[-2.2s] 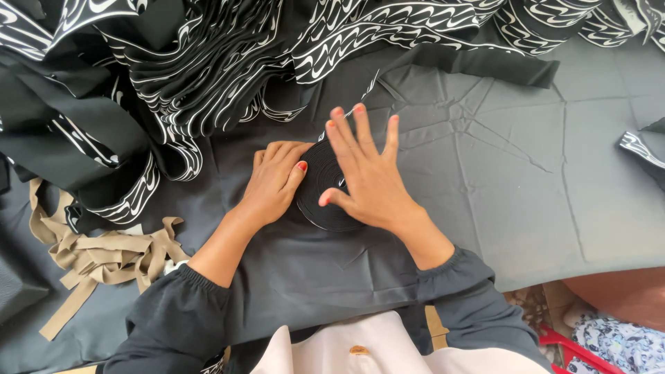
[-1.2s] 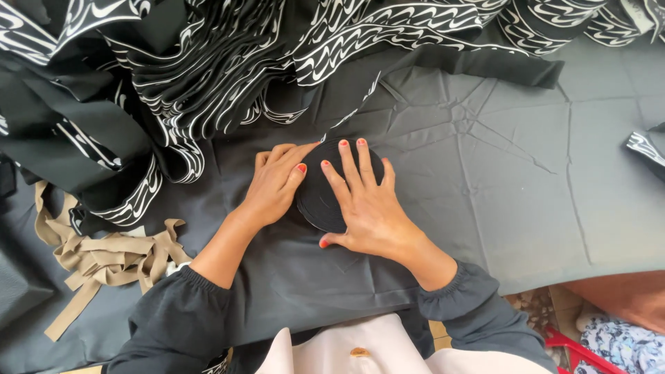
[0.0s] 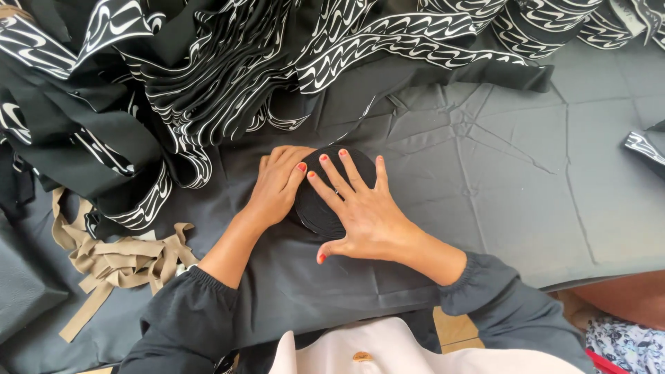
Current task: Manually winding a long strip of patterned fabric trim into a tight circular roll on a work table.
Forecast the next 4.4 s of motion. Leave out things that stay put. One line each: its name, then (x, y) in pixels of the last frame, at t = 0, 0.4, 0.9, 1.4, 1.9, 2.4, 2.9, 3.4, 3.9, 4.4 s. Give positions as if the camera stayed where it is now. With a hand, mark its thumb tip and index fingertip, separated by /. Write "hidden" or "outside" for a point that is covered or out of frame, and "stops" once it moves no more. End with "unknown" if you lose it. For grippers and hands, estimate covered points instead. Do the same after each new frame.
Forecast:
black roll of patterned fabric trim: (337, 192) (336, 193) (337, 189) (340, 188) (348, 169) (349, 173) (350, 187) stops
left hand: (304, 167)/(319, 150) (303, 168)/(322, 156) (303, 165)/(321, 157) (302, 168)/(318, 152) (303, 166)/(312, 140) (300, 172)/(312, 146) (316, 170)/(321, 155) (314, 171)/(324, 151) (313, 180)/(323, 158) (316, 189)/(324, 155)
right hand: (314, 263)/(309, 174) (336, 247)/(308, 201) (327, 249)/(328, 159) (324, 237)/(320, 183) (367, 212)/(349, 186) (346, 228)/(336, 173) (354, 240)/(344, 167) (331, 260)/(319, 188) (353, 245)/(331, 190) (366, 239)/(354, 156)

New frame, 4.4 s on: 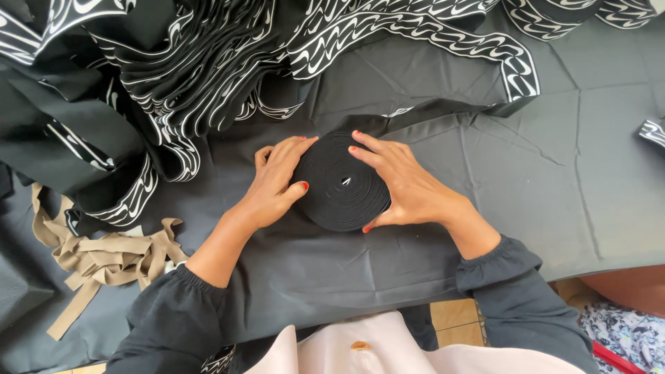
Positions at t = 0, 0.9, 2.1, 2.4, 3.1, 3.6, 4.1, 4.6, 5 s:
left hand: (309, 183)/(317, 147) (299, 165)/(308, 133) (310, 173)/(315, 145) (313, 169)/(321, 150) (307, 167)/(320, 143) (306, 167)/(315, 138) (306, 164)/(318, 138) (305, 162)/(321, 148) (304, 161)/(319, 146)
right hand: (362, 236)/(349, 149) (323, 239)/(335, 164) (351, 233)/(331, 190) (351, 237)/(325, 199) (329, 263)/(324, 183) (328, 236)/(316, 192) (326, 254)/(318, 175) (341, 260)/(327, 174) (323, 262)/(308, 196)

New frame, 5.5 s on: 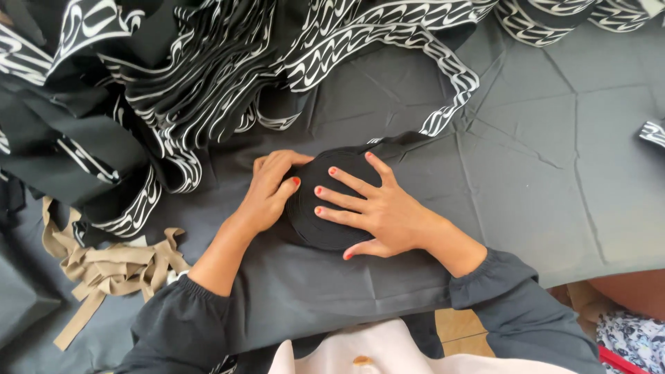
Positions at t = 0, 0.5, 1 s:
left hand: (298, 179)/(312, 163) (299, 181)/(318, 156) (315, 173)/(322, 155)
right hand: (342, 261)/(315, 211) (364, 245)/(340, 212) (339, 254)/(331, 173)

